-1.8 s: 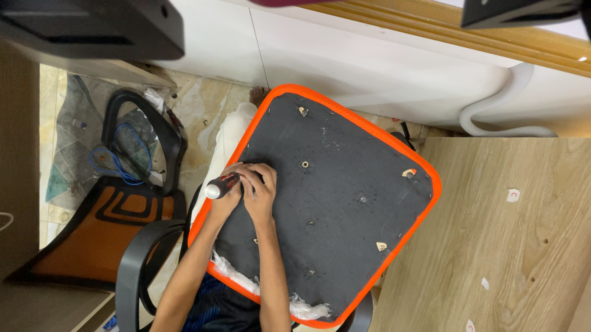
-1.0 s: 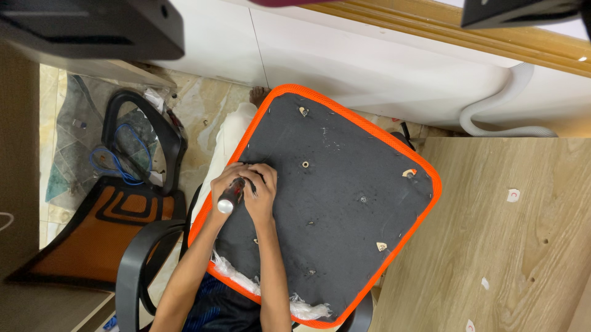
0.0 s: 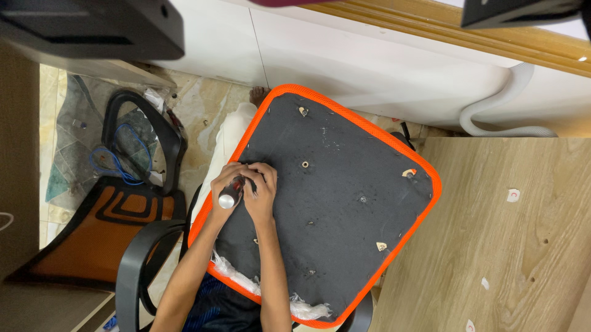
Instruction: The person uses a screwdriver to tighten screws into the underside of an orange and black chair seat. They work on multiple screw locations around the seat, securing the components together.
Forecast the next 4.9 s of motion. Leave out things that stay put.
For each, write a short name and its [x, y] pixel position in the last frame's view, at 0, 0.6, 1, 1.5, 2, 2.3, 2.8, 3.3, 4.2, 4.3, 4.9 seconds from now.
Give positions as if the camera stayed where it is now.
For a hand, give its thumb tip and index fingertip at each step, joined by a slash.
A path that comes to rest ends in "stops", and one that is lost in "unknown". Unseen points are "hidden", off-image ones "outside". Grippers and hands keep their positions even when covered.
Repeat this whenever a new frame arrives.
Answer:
red and black screwdriver: [233, 192] [237, 192] [241, 187] [218, 180] [220, 179] [221, 178] [210, 181] [217, 185] [306, 169] [301, 161] [287, 77]
orange and black chair seat: [316, 205] [316, 205] [316, 205] [316, 205] [316, 205] [316, 205] [316, 205] [316, 205] [301, 209] [297, 209] [291, 187]
left hand: [246, 181]/[246, 170] [246, 180]/[246, 169] [246, 179]/[246, 171] [241, 180]/[241, 168] [240, 177]/[235, 163] [240, 181]/[238, 168] [241, 178]/[236, 165] [241, 178]/[237, 167] [233, 182]/[213, 159] [228, 184]/[205, 161] [215, 164]/[193, 142]
right hand: [244, 175]/[241, 170] [245, 175]/[242, 170] [241, 181]/[244, 163] [227, 175]/[227, 167] [232, 179]/[230, 164] [235, 182]/[229, 158] [228, 180]/[222, 168] [228, 176]/[226, 168] [286, 172]/[289, 160] [280, 160]/[283, 151] [270, 95]/[278, 81]

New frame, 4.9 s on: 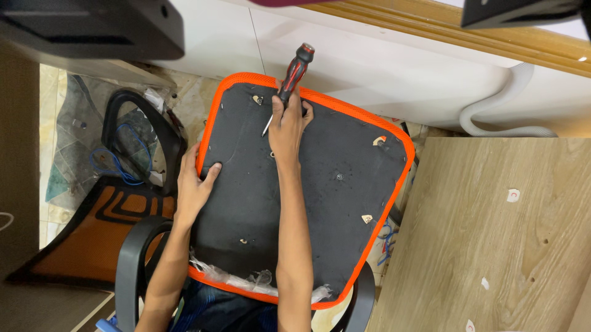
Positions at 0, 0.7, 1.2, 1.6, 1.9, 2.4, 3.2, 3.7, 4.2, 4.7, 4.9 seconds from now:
red and black screwdriver: [291, 79] [303, 63] [307, 72] [287, 85] [279, 97] [263, 102] [218, 109] [241, 92] [232, 95] [224, 86] [217, 81]
orange and black chair seat: [295, 188] [298, 177] [285, 184] [281, 191] [277, 199] stops
left hand: [219, 165]/[197, 143] [261, 112]/[259, 94] [242, 113]/[242, 105] [234, 126]/[233, 117] [228, 134]/[226, 128] [226, 134]/[223, 123] [235, 125]/[233, 130] [236, 115]/[238, 110] [235, 117]/[232, 128] stops
right hand: [275, 97]/[282, 83] [287, 78]/[287, 76] [288, 84]/[285, 79] [266, 99]/[267, 90] [257, 109]/[259, 98] [245, 111]/[248, 99] [220, 117]/[228, 98] [237, 104]/[233, 98] [233, 104]/[225, 93] [227, 100]/[219, 98] [221, 96]/[214, 92]

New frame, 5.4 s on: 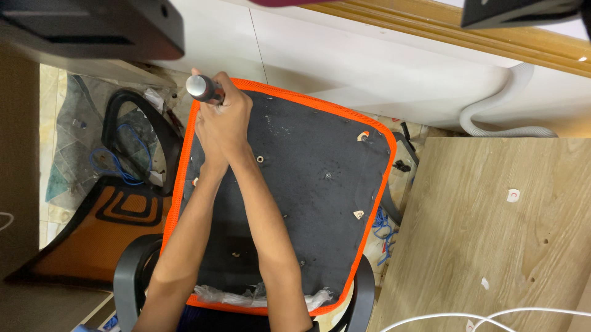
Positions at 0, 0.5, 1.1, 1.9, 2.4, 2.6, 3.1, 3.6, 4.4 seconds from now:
red and black screwdriver: [209, 92] [218, 95] [232, 91] [248, 93] [212, 82] [218, 91] [240, 84] [242, 97] [233, 89]
left hand: [232, 112]/[223, 102] [234, 112]/[229, 113] [239, 118]/[230, 123] [232, 116]/[238, 107] [234, 112]/[225, 103] [234, 115]/[223, 104] [226, 116]/[234, 108] [235, 113]/[232, 116] [228, 113]/[232, 113]
right hand: [195, 80]/[209, 95] [197, 88]/[211, 97] [209, 71]/[223, 81] [221, 73]/[237, 100] [184, 76]/[199, 73] [194, 69]/[209, 76] [216, 55]/[224, 84] [216, 80]/[235, 78] [199, 72]/[221, 98]

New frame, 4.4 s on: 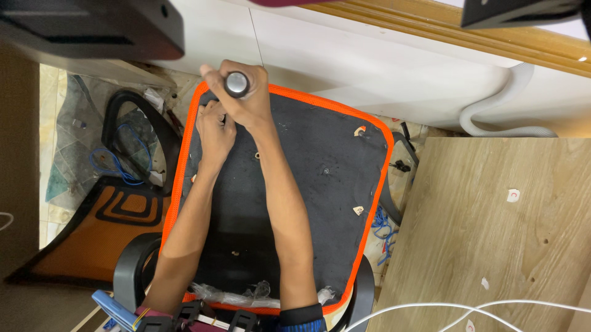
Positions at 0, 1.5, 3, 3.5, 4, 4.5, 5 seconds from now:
red and black screwdriver: [236, 88] [225, 73] [219, 70] [229, 78] [221, 78] [223, 77] [212, 74]
left hand: [231, 112]/[234, 112] [234, 100]/[230, 110] [231, 101]/[235, 95] [240, 102]/[238, 100] [238, 103]/[234, 102] stops
right hand: [203, 70]/[225, 95] [217, 85]/[234, 64] [234, 92]/[232, 85] [238, 96]/[234, 87] [238, 97]/[235, 88] [236, 93]/[235, 90] [234, 93]/[235, 86]

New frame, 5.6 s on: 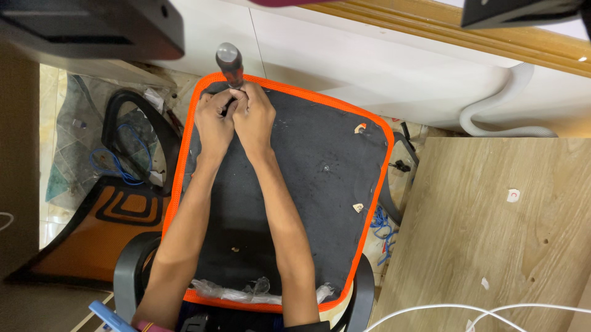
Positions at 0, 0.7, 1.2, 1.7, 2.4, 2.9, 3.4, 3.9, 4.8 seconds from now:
red and black screwdriver: [234, 72] [252, 73] [220, 77] [205, 96] [229, 97] stops
left hand: [236, 102]/[235, 93] [241, 102]/[236, 89] [217, 110]/[220, 97] [211, 120]/[214, 121] [229, 122]/[220, 114] stops
right hand: [238, 91]/[237, 86] [245, 95]/[238, 79] [218, 116]/[217, 106] [236, 122]/[239, 104] [238, 110]/[243, 91] [235, 110]/[241, 92] [236, 110]/[241, 93] [236, 106]/[243, 92] [246, 114]/[238, 95]

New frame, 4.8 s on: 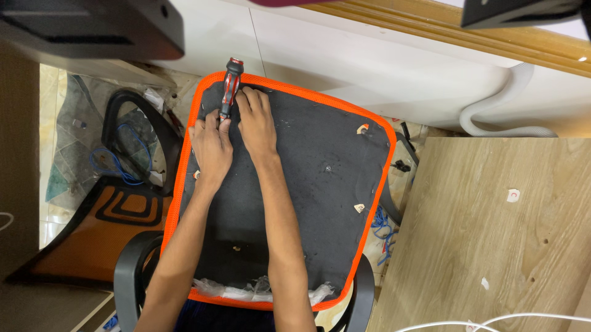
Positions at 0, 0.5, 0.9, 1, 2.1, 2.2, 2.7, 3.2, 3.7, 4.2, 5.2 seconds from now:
red and black screwdriver: [230, 93] [229, 95] [230, 93] [230, 94] [231, 93] [231, 93] [230, 93] [230, 93] [225, 93] [218, 94] [209, 95]
left hand: [229, 120]/[222, 113] [227, 122]/[221, 115] [228, 120]/[223, 113] [228, 121]/[223, 113] [229, 120]/[224, 114] [229, 121]/[223, 113] [229, 119]/[223, 112] [228, 121]/[222, 113] [224, 121]/[218, 111] [219, 121]/[215, 111] [212, 121]/[216, 116]
right hand: [246, 113]/[238, 94] [242, 108]/[240, 92] [242, 109]/[239, 93] [240, 106]/[243, 91] [244, 110]/[240, 92] [239, 109]/[243, 89] [239, 106]/[244, 90] [239, 104]/[244, 91] [236, 102]/[241, 89] [235, 108]/[232, 92] [241, 106]/[238, 91]

